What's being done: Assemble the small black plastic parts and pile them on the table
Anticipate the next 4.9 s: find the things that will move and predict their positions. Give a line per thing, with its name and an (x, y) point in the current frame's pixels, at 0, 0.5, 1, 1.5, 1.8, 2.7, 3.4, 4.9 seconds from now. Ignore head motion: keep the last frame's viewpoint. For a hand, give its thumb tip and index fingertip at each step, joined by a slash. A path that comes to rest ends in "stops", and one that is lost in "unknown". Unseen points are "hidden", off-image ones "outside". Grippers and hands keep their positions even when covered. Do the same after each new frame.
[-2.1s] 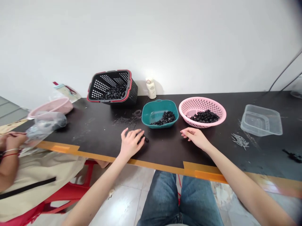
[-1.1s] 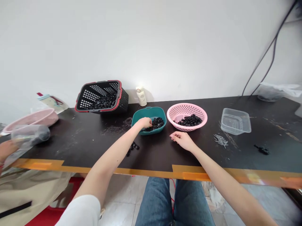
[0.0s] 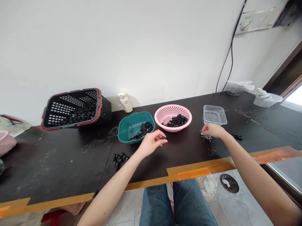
small black plastic wheel half: (162, 137) (160, 145) (162, 141) (162, 142) (162, 142) (158, 137) stops
left hand: (167, 140)/(164, 138) (168, 145)/(169, 140) (164, 143)/(163, 140) (165, 143)/(163, 143) (164, 143)/(164, 142) (159, 139)/(161, 136) (158, 140)/(157, 133) (158, 140)/(158, 137)
right hand: (202, 134)/(203, 134) (181, 136)/(181, 138) (164, 139)/(165, 139) (165, 140)/(168, 141) (164, 140)/(168, 142) (160, 125)/(158, 124) (160, 143)/(160, 141) (160, 134)/(158, 133)

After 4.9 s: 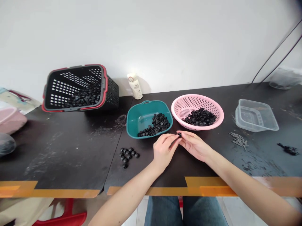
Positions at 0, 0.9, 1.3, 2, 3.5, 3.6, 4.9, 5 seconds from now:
left hand: (179, 141)/(180, 137) (181, 143)/(176, 143) (183, 142)/(174, 141) (184, 145)/(182, 135) (181, 140)/(182, 134) (181, 140)/(182, 134) (140, 167)/(142, 157) (136, 167)/(139, 157)
right hand: (182, 134)/(179, 131) (181, 138)/(178, 136) (182, 138)/(180, 136) (184, 148)/(180, 138) (179, 143)/(178, 137) (179, 143)/(178, 137) (178, 149)/(174, 144) (179, 148)/(174, 142)

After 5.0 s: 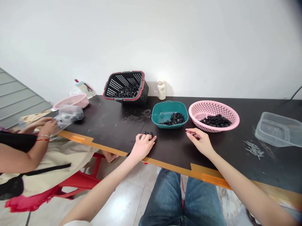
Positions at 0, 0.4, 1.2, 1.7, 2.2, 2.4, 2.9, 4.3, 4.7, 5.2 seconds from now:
small black plastic wheel half: hidden hidden hidden hidden (193, 137) (189, 134) (192, 133) (190, 132) (188, 130) (187, 129)
thin metal pin: hidden hidden hidden hidden hidden (202, 132) (194, 131) (193, 132) (190, 129) (189, 128)
small black plastic cap: hidden hidden hidden hidden hidden hidden hidden hidden (197, 113) (190, 127)
left hand: (154, 143)/(157, 138) (162, 119)/(162, 117) (172, 112)/(172, 114) (202, 141)/(201, 137) (198, 139)/(199, 136) (195, 137)/(195, 132) (194, 136)/(193, 134) (193, 134)/(191, 131) (189, 132)/(188, 129) (189, 132)/(187, 129)
right hand: (189, 135)/(186, 131) (200, 131)/(197, 127) (248, 147)/(246, 148) (248, 145)/(246, 146) (238, 137)/(238, 134) (206, 133)/(205, 131) (197, 132)/(201, 133) (206, 114)/(204, 114) (198, 116)/(197, 114) (193, 127)/(189, 124)

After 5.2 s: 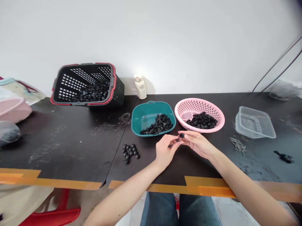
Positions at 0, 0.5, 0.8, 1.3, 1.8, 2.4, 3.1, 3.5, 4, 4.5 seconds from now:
right hand: (185, 136)/(180, 132) (183, 137)/(178, 133) (182, 138)/(178, 134) (181, 140)/(177, 135) (183, 138)/(180, 135) (185, 137)/(181, 135) (183, 140)/(181, 136) (183, 141)/(183, 138) (184, 139)/(187, 140) (185, 138)/(185, 137)

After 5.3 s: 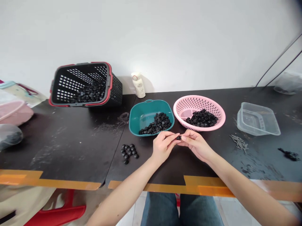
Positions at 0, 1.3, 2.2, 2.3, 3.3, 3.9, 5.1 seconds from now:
small black plastic wheel half: (179, 137) hidden (178, 145) (178, 145) (160, 158) hidden hidden
small black plastic cap: (180, 137) hidden (179, 145) (179, 145) (161, 158) hidden hidden
pile of assembled black plastic parts: (129, 152) (129, 152) (129, 152) (129, 152) (129, 152) (128, 154) (121, 201)
left hand: (178, 141)/(180, 134) (179, 144)/(181, 138) (186, 152)/(186, 135) (186, 152)/(186, 135) (157, 198)/(160, 187) (132, 194)/(141, 189) (121, 195)/(128, 197)
right hand: (182, 138)/(185, 139) (182, 142)/(192, 140) (182, 147)/(196, 151) (181, 148)/(194, 150) (160, 159)/(161, 157) (122, 167)/(118, 154) outside

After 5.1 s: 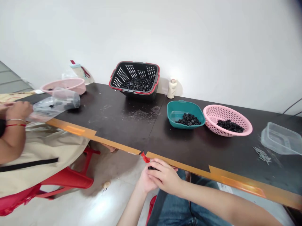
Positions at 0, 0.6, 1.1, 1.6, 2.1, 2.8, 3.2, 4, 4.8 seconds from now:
small black plastic wheel half: hidden hidden hidden hidden (194, 105) (207, 135) (206, 133) (210, 132) (211, 133)
right hand: (151, 178)/(144, 175) (136, 116)/(130, 116) (164, 87)/(161, 91) (235, 153)/(228, 155) (255, 156)/(248, 153) (258, 144)/(255, 145) (257, 139)/(255, 141) (217, 132)/(216, 131) (224, 125)/(223, 124)

